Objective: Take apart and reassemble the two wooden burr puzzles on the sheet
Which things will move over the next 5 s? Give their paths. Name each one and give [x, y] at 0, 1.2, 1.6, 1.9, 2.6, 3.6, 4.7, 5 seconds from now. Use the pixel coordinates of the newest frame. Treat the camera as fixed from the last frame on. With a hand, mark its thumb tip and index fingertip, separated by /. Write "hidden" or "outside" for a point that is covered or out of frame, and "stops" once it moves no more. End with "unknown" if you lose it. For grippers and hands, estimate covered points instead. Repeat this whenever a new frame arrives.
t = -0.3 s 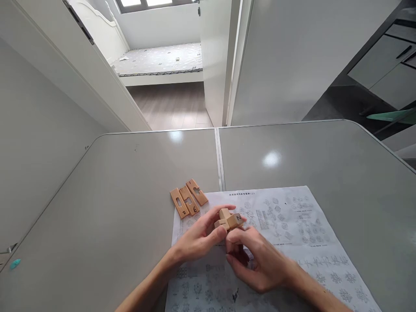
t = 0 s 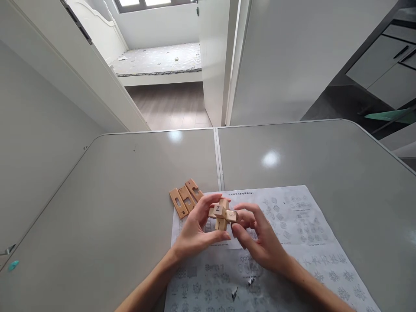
light wooden notched burr block: [222, 215] [227, 224] [227, 224] [226, 229] [227, 238] [223, 223] stops
light wooden burr block with wide notch: [221, 211] [226, 216] [227, 218] [228, 228] [233, 238] [228, 220] [220, 225] [220, 228]
light wooden burr block with small notch: [228, 216] [232, 222] [232, 221] [226, 235] [225, 237] [218, 218] [232, 228] [232, 230]
left hand: [232, 239]/[224, 198] [237, 245]/[230, 210] [238, 244]/[229, 206] [241, 259]/[232, 215] [243, 264]/[237, 221] [242, 250]/[225, 206] [216, 220]/[236, 226] [217, 215]/[240, 230]
right hand: [234, 227]/[232, 215] [232, 226]/[246, 238] [233, 222]/[243, 235] [231, 234]/[234, 246] [232, 231]/[233, 242] [229, 224]/[227, 223] [224, 240]/[231, 204] [224, 241]/[226, 208]

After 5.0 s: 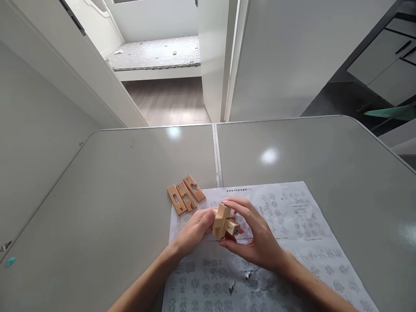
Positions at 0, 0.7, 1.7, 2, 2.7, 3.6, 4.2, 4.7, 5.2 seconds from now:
light wooden notched burr block: [222, 218] [220, 216] [221, 218] [224, 220] [223, 219] [225, 226] [239, 200] [230, 200] [230, 200]
light wooden burr block with wide notch: [218, 224] [216, 215] [217, 218] [223, 221] [222, 221] [219, 224] [219, 208] [221, 207] [222, 206]
light wooden burr block with small notch: [230, 226] [227, 217] [230, 220] [233, 221] [232, 218] [236, 224] [217, 214] [221, 216] [222, 216]
left hand: [215, 211]/[238, 226] [208, 200]/[234, 228] [211, 206]/[238, 221] [220, 215]/[239, 217] [223, 217]/[239, 219] [226, 218]/[240, 225] [209, 203]/[225, 213] [229, 226]/[222, 204] [234, 228]/[223, 204]
right hand: [222, 236]/[225, 204] [231, 219]/[225, 213] [231, 226]/[231, 201] [231, 225]/[227, 202] [233, 220]/[227, 203] [222, 239]/[223, 207] [234, 213]/[243, 189] [229, 214]/[230, 192] [237, 211]/[233, 208]

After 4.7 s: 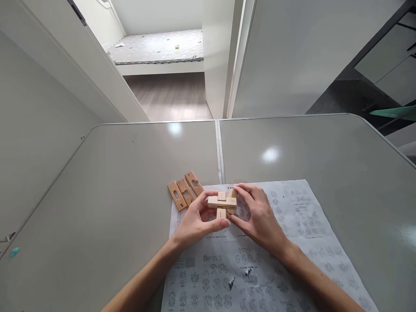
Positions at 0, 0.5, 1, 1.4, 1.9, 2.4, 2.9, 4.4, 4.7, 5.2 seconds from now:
light wooden notched burr block: [232, 194] [232, 194] [232, 194] [232, 194] [232, 194] [232, 194] [232, 194] [232, 194] [234, 203] [235, 202]
light wooden burr block with wide notch: [222, 203] [223, 202] [225, 206] [231, 213] [231, 214] [233, 226] [244, 203] [244, 199] stops
light wooden burr block with small notch: [222, 211] [223, 211] [226, 215] [231, 223] [231, 224] [230, 218] [220, 215] [218, 204] [226, 201] [226, 199]
left hand: [230, 222]/[223, 200] [234, 223]/[223, 200] [238, 229]/[226, 201] [241, 241]/[230, 205] [241, 247]/[231, 207] [238, 235]/[230, 216] [223, 206]/[221, 199] [222, 206]/[226, 194] [222, 208]/[231, 193] [222, 209]/[232, 190]
right hand: [230, 210]/[231, 188] [237, 207]/[234, 204] [238, 208]/[232, 210] [246, 204]/[237, 216] [239, 215]/[239, 224] [245, 212]/[239, 234] [259, 197]/[248, 215] [240, 195]/[242, 193] [239, 196]/[238, 192] [241, 194]/[239, 187]

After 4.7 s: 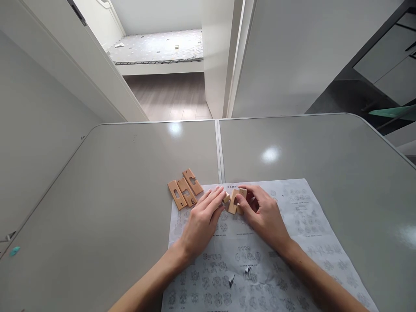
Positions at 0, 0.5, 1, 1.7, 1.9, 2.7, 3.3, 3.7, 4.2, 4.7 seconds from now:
light wooden notched burr block: [234, 201] [234, 200] [234, 199] [233, 203] [232, 203] [214, 206] stops
light wooden burr block with wide notch: [242, 198] [243, 196] [242, 197] [239, 197] [238, 198] [231, 207] [237, 206] [221, 207] stops
light wooden burr block with small notch: [226, 200] [226, 198] hidden hidden hidden [206, 207] stops
left hand: [222, 207]/[230, 192] [222, 208]/[232, 189] [228, 220]/[236, 191] [232, 220]/[232, 190] [232, 218]/[231, 190] [179, 181]/[181, 175] [169, 173]/[172, 173] [171, 173]/[173, 173] stops
right hand: [239, 195]/[238, 191] [241, 193]/[239, 186] [241, 195]/[237, 186] [239, 196]/[234, 187] [238, 198]/[232, 187] [235, 210]/[224, 194] [243, 198]/[244, 203] [237, 203]/[238, 210] [234, 207]/[234, 213] [233, 206]/[233, 213]

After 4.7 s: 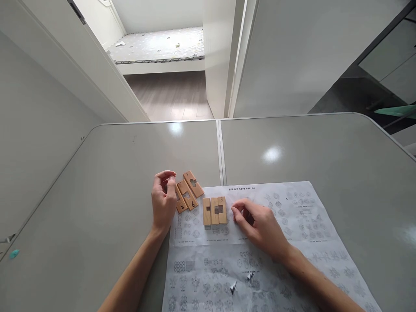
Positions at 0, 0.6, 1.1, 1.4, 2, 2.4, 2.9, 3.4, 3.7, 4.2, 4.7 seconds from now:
left hand: [173, 176]/[174, 175] [175, 176]/[175, 175] [176, 177]/[176, 175] [178, 178]/[177, 176] [195, 185]/[190, 176] [197, 187]/[191, 177] [197, 187]/[190, 176] [196, 198]/[191, 173] [198, 202]/[193, 174] [198, 198]/[192, 172] [199, 195]/[190, 172]

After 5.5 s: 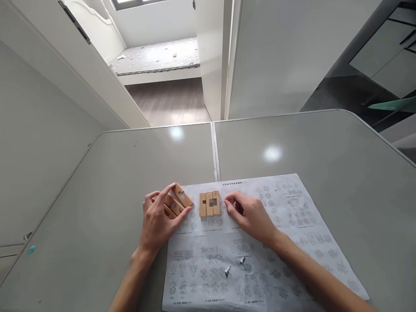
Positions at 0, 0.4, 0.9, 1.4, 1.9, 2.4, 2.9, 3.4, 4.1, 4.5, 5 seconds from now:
flat wooden slat with oval slot, marked 2: [169, 213] [177, 258] [208, 272] [204, 269] [191, 256] [187, 257] [186, 256] [183, 259] [169, 250] [174, 250] [178, 249]
flat wooden slat with side notch, marked 3: [174, 206] [184, 244] [215, 256] [214, 252] [212, 251] [212, 251] [213, 249] [210, 253] [203, 266] [209, 264] [209, 263]
flat wooden slat with cross notch, marked 1: [183, 196] [194, 231] [225, 245] [223, 244] [221, 241] [222, 239] stops
left hand: [186, 207]/[175, 186] [195, 243]/[182, 216] [224, 261]/[215, 229] [215, 275]/[201, 236] [206, 264]/[193, 232] [204, 263]/[193, 232] [202, 261]/[191, 232] [203, 269]/[189, 236] [161, 281]/[183, 223] [170, 289]/[183, 224] [170, 288]/[186, 223]
right hand: [227, 202]/[227, 210] [227, 202]/[228, 210] [228, 203]/[229, 209] [228, 204]/[228, 210] [231, 248]/[230, 239] [231, 247]/[225, 233] [216, 263]/[218, 253] [211, 262]/[223, 279] [208, 257]/[215, 285] [213, 256]/[222, 281] [212, 255]/[220, 281]

